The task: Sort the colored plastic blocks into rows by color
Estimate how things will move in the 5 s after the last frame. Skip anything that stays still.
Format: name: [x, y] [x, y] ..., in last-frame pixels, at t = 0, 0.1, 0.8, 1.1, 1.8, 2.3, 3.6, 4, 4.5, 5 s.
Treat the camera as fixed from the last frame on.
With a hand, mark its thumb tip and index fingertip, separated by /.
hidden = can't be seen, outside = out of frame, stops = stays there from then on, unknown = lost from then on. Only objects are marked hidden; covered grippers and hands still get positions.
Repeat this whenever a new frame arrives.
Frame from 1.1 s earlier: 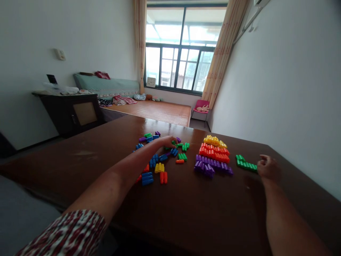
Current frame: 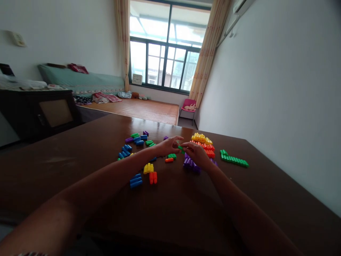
green block: [181, 148] [180, 146] [233, 151] [229, 153] hidden hidden [227, 152] stops
green block: [174, 145] [174, 145] [174, 145] [174, 145] [174, 145] [175, 146] [236, 152] [233, 153] stops
green block: hidden hidden hidden hidden hidden hidden [158, 138] [162, 142] [167, 145] hidden
left hand: [181, 153]/[184, 141] [181, 151]/[182, 141] [152, 142]/[152, 140] [151, 144]/[151, 142] [162, 144]/[165, 142] [174, 148]/[179, 144] [160, 142]/[162, 136] [163, 145]/[165, 140] [167, 150]/[168, 143] [162, 144]/[163, 141]
right hand: [184, 150]/[180, 146] [183, 150]/[180, 146] [235, 151]/[237, 152] [232, 152]/[233, 154] [219, 142]/[220, 143] [216, 142]/[215, 142] [238, 152]/[240, 154] [232, 144]/[232, 147] [170, 149]/[168, 145] unknown

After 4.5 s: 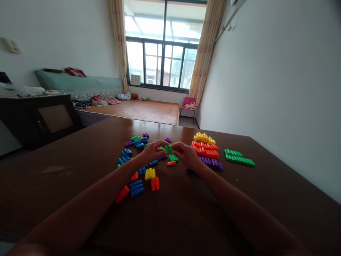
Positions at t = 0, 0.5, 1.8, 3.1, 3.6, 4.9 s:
green block: [168, 149] hidden hidden [244, 155] stops
green block: hidden hidden [148, 151] [255, 154] [250, 156] [250, 156]
green block: hidden hidden hidden [163, 147] [163, 147] [167, 153]
left hand: [169, 154]/[170, 146] [163, 147]/[164, 144] [151, 154]/[153, 149] [157, 145]/[158, 139] [151, 141]/[153, 137] [167, 153]/[173, 151]

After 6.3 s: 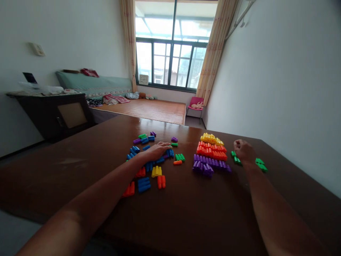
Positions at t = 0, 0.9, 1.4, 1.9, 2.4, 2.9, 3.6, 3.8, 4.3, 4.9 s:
single orange block: [177, 163] [177, 163] [177, 163] [177, 163] [177, 163] [177, 163] [177, 163] [177, 163] [177, 163] [184, 179]
orange two-peg block: [161, 182] [161, 182] [161, 182] [161, 182] [164, 180] [166, 165] [167, 149] stops
orange three-peg block: [129, 189] [129, 189] [129, 189] [129, 189] [140, 167] [148, 153] [150, 155] stops
yellow three-peg block: [157, 171] [157, 171] [157, 171] [157, 171] [158, 170] [160, 145] stops
blue three-peg block: [144, 184] [144, 184] [144, 184] [144, 184] [147, 188] [152, 171] [158, 153] stops
green three-peg block: [180, 157] [180, 157] [180, 157] [180, 157] [180, 157] [180, 157] [185, 165] [186, 161] [185, 147] [260, 158]
green block: hidden [193, 141] [247, 153] hidden hidden hidden hidden hidden hidden hidden
green two-peg block: [129, 164] [129, 164] [129, 164] [129, 164] [129, 164] [135, 157] stops
yellow two-peg block: [140, 158] [140, 158] [140, 158] [140, 158] [140, 158] [139, 148] stops
left hand: [165, 151]/[173, 149] [172, 152]/[178, 143] [160, 138]/[163, 134] [152, 127]/[153, 126] [152, 197]/[165, 184] [177, 157]/[185, 157] [186, 163]/[188, 158] [185, 166]/[187, 162] [189, 154]/[185, 148] [183, 181]/[187, 173]
right hand: [236, 143]/[236, 143] [198, 143]/[199, 142] [250, 154]/[252, 156] [250, 149]/[251, 147] [243, 147]/[242, 144] [240, 145]/[238, 143] [203, 141]/[199, 139] [203, 142]/[199, 140] [190, 148]/[187, 144] [263, 158]/[266, 159]

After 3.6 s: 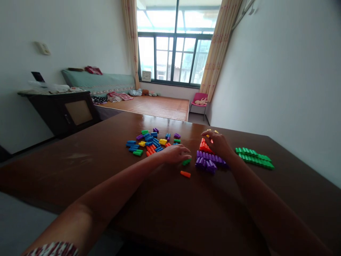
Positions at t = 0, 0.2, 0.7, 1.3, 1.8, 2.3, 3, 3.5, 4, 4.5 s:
single orange block: [185, 174] [185, 174] [185, 174] [186, 175] [176, 157] [169, 150] [169, 150] [169, 150] [171, 149] [182, 146]
orange two-peg block: [168, 145] [168, 145] [168, 145] [168, 145] hidden hidden [185, 141] [223, 143] hidden hidden
green three-peg block: [186, 161] [188, 158] [187, 143] [265, 155] hidden hidden hidden hidden hidden hidden
left hand: [188, 159]/[190, 155] [187, 162]/[189, 159] [190, 150]/[187, 144] [185, 177]/[189, 169] [175, 162]/[175, 158] [167, 147]/[173, 148] [189, 146]/[186, 140] [170, 137]/[172, 134] [172, 151]/[174, 148] [183, 148]/[184, 147]
right hand: [205, 137]/[202, 136] [205, 138]/[202, 136] [192, 145]/[189, 140] [269, 155]/[271, 157] [268, 151]/[266, 150] [259, 145]/[257, 143] [189, 144]/[185, 139] [222, 142]/[219, 142] [216, 137]/[214, 135] [186, 148]/[186, 147]

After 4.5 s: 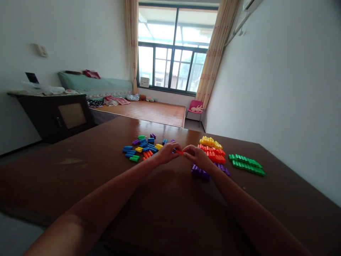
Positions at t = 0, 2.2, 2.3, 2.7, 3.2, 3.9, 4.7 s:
orange three-peg block: [148, 155] [148, 155] [148, 155] [148, 155] [149, 157] [152, 159] [184, 150]
orange three-peg block: hidden [151, 151] [151, 150] [177, 151] [202, 143] hidden hidden
left hand: [181, 154]/[182, 153] [150, 155]/[153, 151] [152, 151]/[153, 148] [176, 156]/[180, 146] [179, 154]/[182, 144] [158, 158]/[162, 153] [183, 156]/[188, 145]

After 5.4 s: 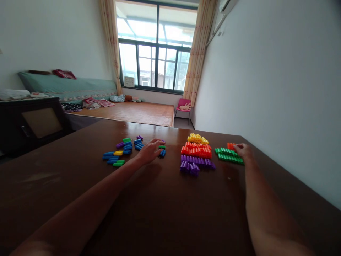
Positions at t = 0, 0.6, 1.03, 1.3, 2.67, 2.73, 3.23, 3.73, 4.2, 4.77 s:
orange three-peg block: [232, 146] [198, 143] hidden hidden hidden hidden hidden hidden hidden hidden
blue three-peg block: [148, 158] [148, 158] [148, 158] [148, 158] [224, 158] [227, 164] [234, 167] [228, 170] stops
left hand: [161, 150]/[165, 144] [159, 149]/[163, 145] [154, 145]/[157, 142] [149, 149]/[151, 148] [133, 132]/[135, 130] [123, 133]/[125, 132] [104, 144]/[106, 143] [118, 148]/[121, 147] [122, 144]/[130, 145] [118, 146]/[122, 147]
right hand: [232, 146]/[234, 147] [196, 144]/[198, 143] [193, 145]/[196, 145] [191, 143]/[193, 143] [227, 155]/[228, 154] [230, 161]/[231, 160] [228, 165]/[233, 165] [229, 162]/[233, 158] [164, 160]/[161, 155] [137, 148]/[138, 147]

